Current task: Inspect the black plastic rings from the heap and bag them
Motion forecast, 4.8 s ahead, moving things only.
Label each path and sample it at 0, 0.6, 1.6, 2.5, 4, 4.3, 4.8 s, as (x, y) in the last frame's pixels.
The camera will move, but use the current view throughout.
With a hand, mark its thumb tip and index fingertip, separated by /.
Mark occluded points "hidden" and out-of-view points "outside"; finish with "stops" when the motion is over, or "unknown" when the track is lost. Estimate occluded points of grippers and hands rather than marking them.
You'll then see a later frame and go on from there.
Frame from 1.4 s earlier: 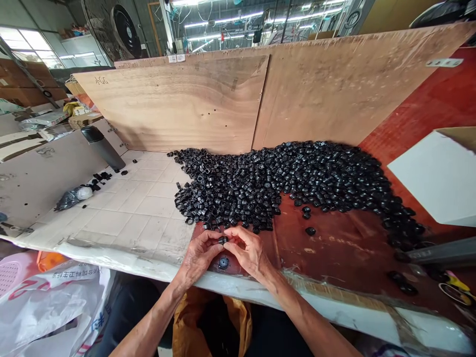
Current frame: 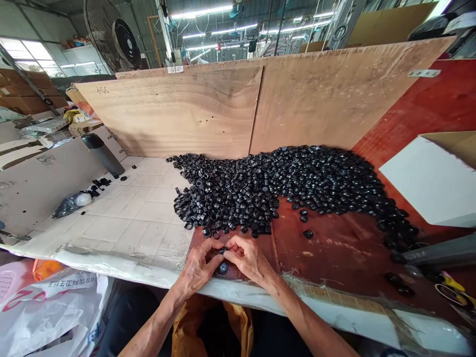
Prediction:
black plastic ring: (223, 267) (223, 267) (223, 267) (223, 267) (224, 274) (221, 291) hidden
black plastic ring: (222, 251) (228, 258) (228, 258) (228, 258) (233, 272) (225, 293) hidden
black plastic ring: hidden (229, 239) (224, 241) (225, 241) (226, 262) (221, 283) hidden
left hand: (225, 255)/(225, 252) (218, 246)/(221, 244) (225, 248)/(221, 240) (225, 246)/(223, 242) (218, 264)/(231, 258) (215, 278)/(224, 281) (204, 243)/(200, 232)
right hand: (227, 251)/(227, 253) (232, 243)/(226, 240) (228, 243)/(225, 232) (228, 242)/(224, 235) (241, 257)/(227, 252) (230, 287)/(219, 283) (262, 243)/(261, 227)

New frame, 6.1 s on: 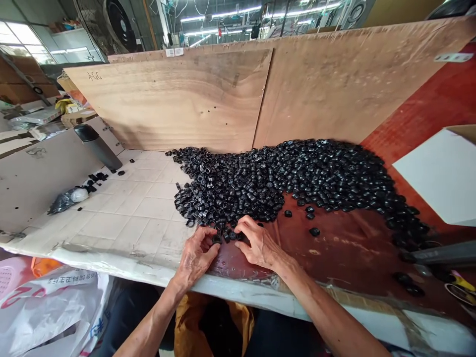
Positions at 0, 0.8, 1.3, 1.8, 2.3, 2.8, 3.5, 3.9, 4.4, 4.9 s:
black plastic ring: (236, 236) (223, 245) stops
left hand: (217, 244)/(217, 234) (223, 252)/(221, 243) stops
right hand: (240, 241)/(234, 235) (228, 247)/(224, 245) (232, 245)/(225, 241) (227, 246)/(224, 239) (229, 243)/(227, 245) (229, 240)/(229, 245) (228, 244)/(226, 245) (227, 245)/(223, 237) (227, 247)/(232, 250) (229, 247)/(228, 246)

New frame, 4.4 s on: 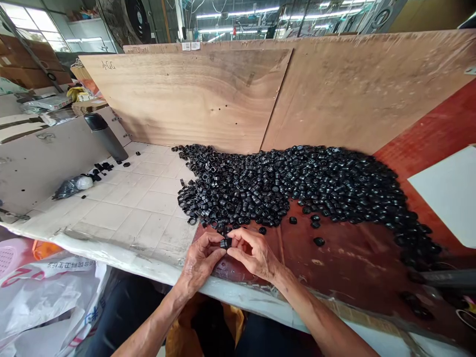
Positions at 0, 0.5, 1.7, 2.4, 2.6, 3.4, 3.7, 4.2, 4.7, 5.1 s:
black plastic ring: (226, 243) (225, 244) (229, 263) stops
left hand: (226, 249)/(222, 242) (226, 250)/(224, 244) (225, 245)/(227, 238) (227, 239)/(223, 230) (228, 241)/(226, 232) stops
right hand: (228, 247)/(233, 252) (230, 248)/(229, 247) (235, 244)/(233, 238) (236, 239)/(230, 235) (237, 237)/(229, 234) (235, 238)/(233, 241) (233, 239)/(231, 235) (234, 238)/(232, 244) (233, 240)/(237, 247) (234, 238)/(238, 247)

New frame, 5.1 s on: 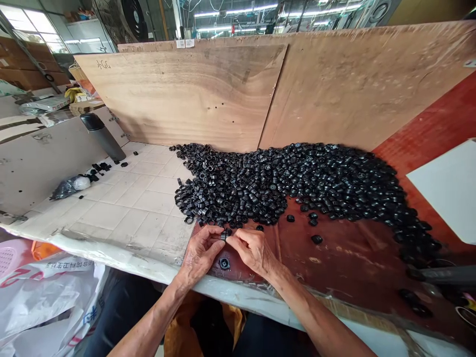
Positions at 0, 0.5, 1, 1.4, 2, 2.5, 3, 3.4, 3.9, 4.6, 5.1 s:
black plastic ring: (226, 235) (225, 237) (219, 249) (213, 267) stops
left hand: (226, 241)/(224, 233) (225, 243)/(223, 234) (214, 255)/(220, 246) (216, 244)/(214, 238) (220, 244)/(223, 237) (218, 243)/(224, 234) (219, 244)/(223, 237) (222, 242)/(219, 234) (223, 242)/(219, 246) (225, 243)/(223, 235) (225, 243)/(220, 234)
right hand: (230, 237)/(233, 245) (228, 239)/(230, 246) (223, 252)/(223, 254) (234, 237)/(228, 230) (232, 238)/(233, 237) (229, 240)/(225, 237) (227, 239)/(227, 239) (231, 239)/(230, 236) (228, 241)/(229, 237) (227, 240)/(225, 238) (228, 238)/(230, 248)

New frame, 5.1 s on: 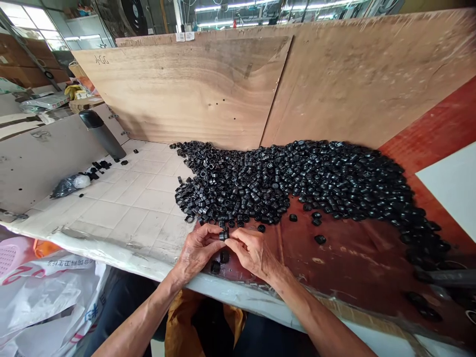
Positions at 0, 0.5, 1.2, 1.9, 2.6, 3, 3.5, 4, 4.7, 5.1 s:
black plastic ring: (224, 235) (223, 235) (224, 237) (223, 237) (244, 269) stops
black plastic ring: hidden hidden hidden hidden (261, 227) (246, 228) (236, 234) (228, 234) stops
left hand: (226, 243)/(221, 233) (227, 242)/(222, 234) (227, 244)/(222, 234) (226, 245)/(223, 237) (226, 243)/(219, 250) (220, 230)/(224, 233) (222, 238)/(225, 231) (228, 238)/(228, 231) stops
right hand: (229, 237)/(231, 247) (229, 235)/(232, 245) (229, 239)/(228, 241) (227, 239)/(227, 241) (252, 224)/(259, 228) (246, 231)/(243, 229) (239, 238)/(233, 232) (236, 236)/(229, 232) (234, 235)/(231, 235) (232, 236)/(240, 248)

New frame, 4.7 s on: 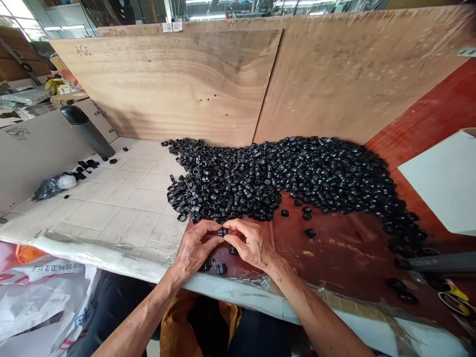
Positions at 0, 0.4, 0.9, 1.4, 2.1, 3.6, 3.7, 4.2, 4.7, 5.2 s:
black plastic ring: (221, 269) (221, 269) (221, 269) (221, 269) (221, 269) (221, 269) (221, 269) (201, 285) hidden hidden
black plastic ring: (233, 250) (233, 250) (233, 250) (233, 250) (233, 250) (233, 250) (233, 250) (205, 310) hidden hidden
black plastic ring: (222, 232) (222, 230) (221, 231) (222, 235) (225, 242) (222, 248) (222, 248) (208, 280) hidden hidden
black plastic ring: hidden hidden hidden hidden hidden hidden hidden hidden (219, 243) (216, 226)
left hand: (221, 236)/(220, 229) (220, 235)/(220, 229) (221, 236)/(221, 230) (222, 238)/(224, 233) (220, 242)/(229, 242) (208, 244)/(216, 239) (211, 249)/(219, 239) (198, 284)/(210, 276) (182, 233)/(179, 228) (198, 235)/(201, 228)
right hand: (226, 233)/(224, 233) (225, 233)/(233, 246) (227, 232)/(228, 238) (227, 232)/(227, 239) (223, 236)/(227, 239) (231, 239)/(224, 238) (234, 242)/(224, 241) (218, 278)/(204, 273) (214, 248)/(207, 249) (220, 230)/(213, 225)

